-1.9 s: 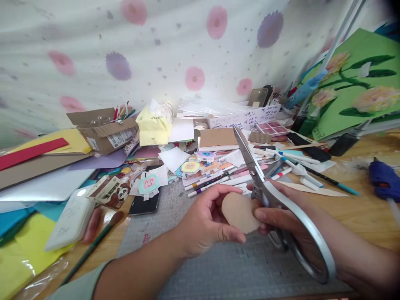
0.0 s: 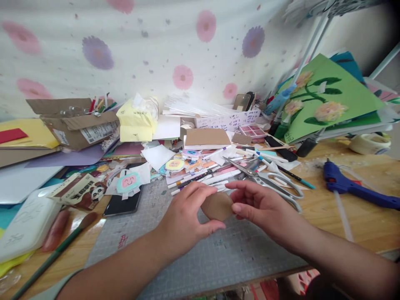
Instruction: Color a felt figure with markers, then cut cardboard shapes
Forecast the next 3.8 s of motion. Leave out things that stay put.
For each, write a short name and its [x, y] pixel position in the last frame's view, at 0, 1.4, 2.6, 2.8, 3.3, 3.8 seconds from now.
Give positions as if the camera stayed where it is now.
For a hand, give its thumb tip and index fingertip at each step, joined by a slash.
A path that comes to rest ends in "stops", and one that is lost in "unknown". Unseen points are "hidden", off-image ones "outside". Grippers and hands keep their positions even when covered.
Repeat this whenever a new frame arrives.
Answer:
brown cardboard oval: [217, 206] [229, 203] [226, 199] [223, 202] [223, 223] [224, 209]
left hand: [224, 224]/[218, 192] [219, 207]/[218, 192] [217, 200]/[216, 206] [230, 214]/[230, 213] [221, 237]/[218, 238] [236, 219]/[234, 217]
right hand: [232, 207]/[226, 190] [241, 206]/[240, 190] [238, 201]/[238, 189] [236, 205]/[235, 193] [227, 216]/[224, 211] [228, 202]/[234, 207]

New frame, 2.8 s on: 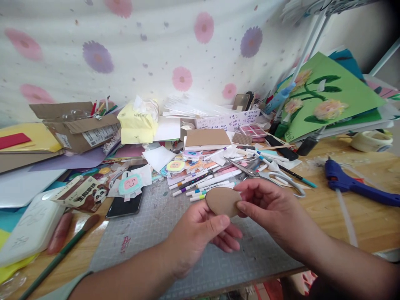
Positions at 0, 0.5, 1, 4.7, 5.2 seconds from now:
brown cardboard oval: [224, 202] [224, 223] [225, 209] [215, 229] [215, 235]
left hand: [231, 214]/[231, 213] [223, 237]/[219, 238] [236, 219]/[235, 217] [220, 255]/[216, 267] [219, 264]/[213, 271]
right hand: [236, 205]/[236, 193] [228, 216]/[225, 211] [229, 202]/[234, 207] unknown

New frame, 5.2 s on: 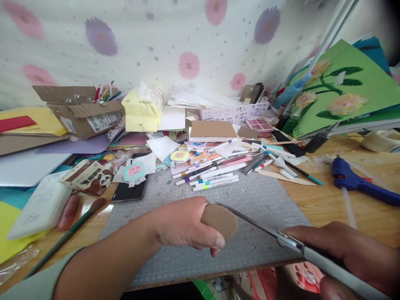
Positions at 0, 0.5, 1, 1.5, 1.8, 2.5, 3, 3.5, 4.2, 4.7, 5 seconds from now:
large silver scissors: hidden [292, 193] [271, 178] [265, 175] stops
brown cardboard oval: [220, 222] [195, 169] [199, 187] [204, 212] [209, 231] [236, 213] [240, 201] [242, 193] [251, 205] [249, 203] [241, 198]
brown cardboard oval: hidden hidden hidden hidden hidden hidden [216, 191] [217, 183] [221, 217] [213, 213] [204, 220]
left hand: [223, 249]/[217, 255] [206, 178]/[204, 192] [207, 278]/[204, 269] outside [235, 242]/[232, 256] [245, 200]/[235, 205] [218, 185]/[212, 194] [212, 190]/[209, 193] [220, 230]/[225, 210] [217, 218]/[208, 206] [205, 191]/[201, 195]

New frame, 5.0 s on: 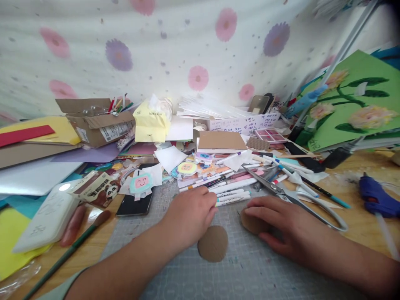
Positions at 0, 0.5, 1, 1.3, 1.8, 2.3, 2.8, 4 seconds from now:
brown cardboard oval: [255, 220] [257, 221] [256, 222] [247, 227] [247, 223] [256, 218] [255, 220] [257, 222]
brown cardboard oval: [213, 243] [222, 243] [216, 245] stops
left hand: [214, 210]/[210, 213] [221, 272]/[226, 239] [227, 242]/[230, 217] [248, 254]/[241, 213] [246, 245]/[240, 211] [235, 225]/[231, 219] [237, 224]/[231, 224] [241, 220]/[232, 223]
right hand: [267, 230]/[244, 217] [268, 234]/[248, 220] [268, 233]/[248, 212] [260, 240]/[244, 214] [261, 233]/[250, 205] [267, 228]/[261, 204] [267, 229]/[262, 206] [267, 231]/[264, 208]

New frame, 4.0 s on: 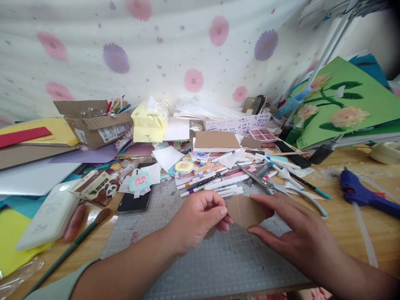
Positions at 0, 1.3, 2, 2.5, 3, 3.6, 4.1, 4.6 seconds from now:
brown cardboard oval: [246, 212] [244, 212] [240, 211] [243, 212] [244, 213] [244, 215] [242, 217] [231, 225]
left hand: [232, 210]/[225, 214] [232, 205]/[228, 213] [226, 204]/[217, 215] [224, 197]/[218, 214] [219, 192]/[216, 204] [223, 199]/[219, 203] [235, 237]/[234, 203] [234, 249]/[232, 214]
right hand: [255, 220]/[252, 199] [268, 213]/[255, 216] [248, 210]/[241, 196] [251, 212]/[244, 199] [253, 214]/[246, 202] [251, 214]/[245, 202] [248, 217]/[244, 205] [249, 208]/[247, 204]

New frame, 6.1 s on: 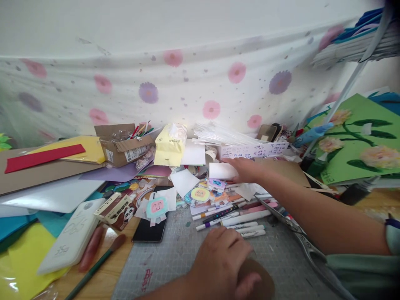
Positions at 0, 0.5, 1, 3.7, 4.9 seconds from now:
white paper roll: [224, 172] [260, 253] [259, 260] [247, 258] [271, 290]
left hand: [259, 283]/[253, 255] [252, 241]/[249, 218] [253, 246]/[249, 218] [235, 236]/[249, 226] [250, 246]/[242, 217]
right hand: [228, 169]/[225, 162] [259, 247]/[243, 224] [258, 240]/[245, 229] [292, 211]/[276, 207] [349, 229]/[333, 231]

